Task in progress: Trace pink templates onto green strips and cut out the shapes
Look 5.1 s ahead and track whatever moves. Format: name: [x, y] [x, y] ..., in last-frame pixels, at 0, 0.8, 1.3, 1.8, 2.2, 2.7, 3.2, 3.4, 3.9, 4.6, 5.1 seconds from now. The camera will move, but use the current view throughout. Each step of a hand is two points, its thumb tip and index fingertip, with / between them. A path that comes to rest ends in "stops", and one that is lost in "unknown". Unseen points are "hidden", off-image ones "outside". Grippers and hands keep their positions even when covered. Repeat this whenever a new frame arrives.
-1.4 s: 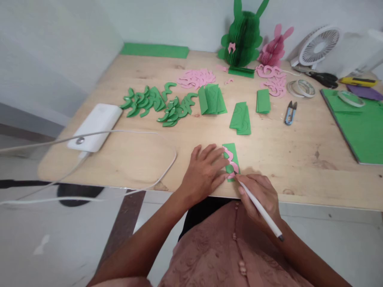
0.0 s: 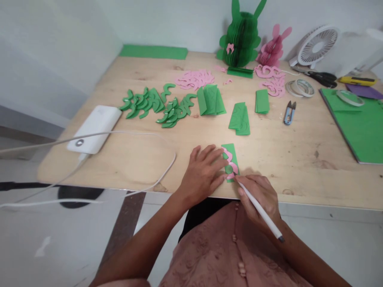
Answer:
white pen: [261, 210] [261, 211] [258, 210] [258, 210] [259, 211] [259, 210] [257, 210] [258, 210] [260, 209] [252, 207] [251, 206]

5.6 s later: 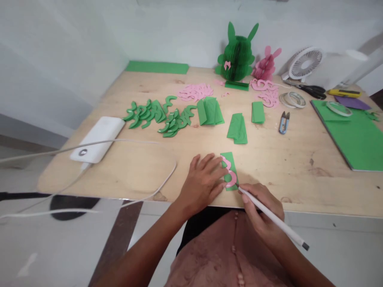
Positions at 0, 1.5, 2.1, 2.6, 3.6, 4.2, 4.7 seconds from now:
white pen: [273, 217] [258, 211] [259, 213] [266, 214] [262, 211] stops
right hand: [247, 196]/[239, 189] [234, 194]/[231, 196] [235, 194]/[232, 193] [240, 193]/[235, 191] [238, 193]/[234, 194] stops

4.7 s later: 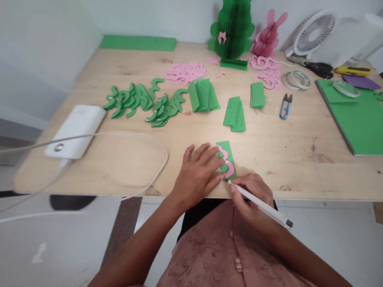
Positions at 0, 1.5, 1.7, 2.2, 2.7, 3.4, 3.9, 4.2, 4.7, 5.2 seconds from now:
left hand: [222, 175]/[225, 164] [223, 175]/[225, 164] [222, 174]/[225, 164] [221, 175]/[225, 164] [221, 175]/[225, 164] [222, 175]/[226, 164] [222, 175]/[228, 165] [222, 175]/[228, 165] [223, 175]/[228, 163] [221, 182]/[230, 167]
right hand: [235, 186]/[231, 188] [234, 186]/[232, 187] [235, 186]/[232, 188] [237, 185]/[233, 188] [239, 184]/[235, 187] [237, 183]/[229, 173] [239, 183]/[230, 173] stops

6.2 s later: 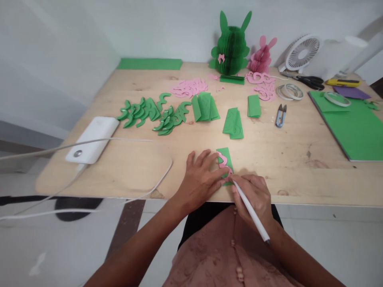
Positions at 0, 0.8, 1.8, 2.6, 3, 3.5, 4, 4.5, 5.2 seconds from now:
white pen: [251, 210] [263, 198] [262, 197] [264, 197] [264, 197] [267, 198] [258, 205] [256, 205] [263, 182]
right hand: [236, 187]/[229, 178] [238, 185]/[236, 187] [238, 184]/[236, 187] [239, 183]/[238, 186] [240, 183]/[238, 185] [242, 183]/[241, 186] [239, 184]/[231, 175] [239, 184]/[230, 175] [240, 173]/[238, 174]

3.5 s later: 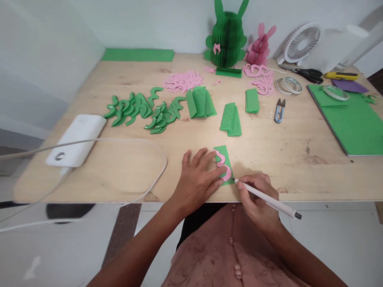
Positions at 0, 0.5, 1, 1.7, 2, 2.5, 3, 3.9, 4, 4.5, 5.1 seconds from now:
white pen: [267, 199] [258, 205] [256, 206] [263, 181] [261, 181] [259, 181] [259, 182] [261, 188] [261, 188] [262, 191] [262, 193]
right hand: [241, 182]/[240, 186] [238, 184]/[230, 175] [238, 184]/[229, 175] [239, 172]/[237, 173] [238, 172]/[235, 172] [238, 172]/[235, 172] [238, 172]/[235, 173] [239, 177]/[237, 177] [239, 177]/[237, 177] [240, 178]/[237, 178] [239, 180]/[236, 179]

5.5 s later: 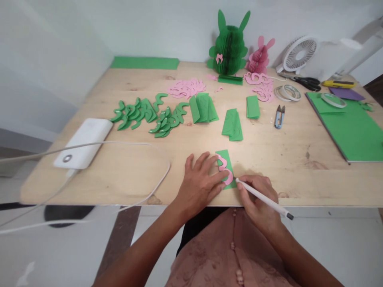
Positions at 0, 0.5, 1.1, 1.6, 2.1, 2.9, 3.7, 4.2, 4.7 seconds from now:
white pen: [264, 198] [264, 199] [264, 201] [263, 204] [270, 203] [255, 207] [252, 209] [264, 177] [248, 173]
right hand: [242, 185]/[238, 184] [242, 186]/[239, 185] [242, 187]/[239, 188] [239, 190]/[237, 191] [244, 188]/[242, 186] [239, 185]/[229, 173] [238, 185]/[229, 173] [236, 169]/[231, 164] [227, 166]/[223, 163]

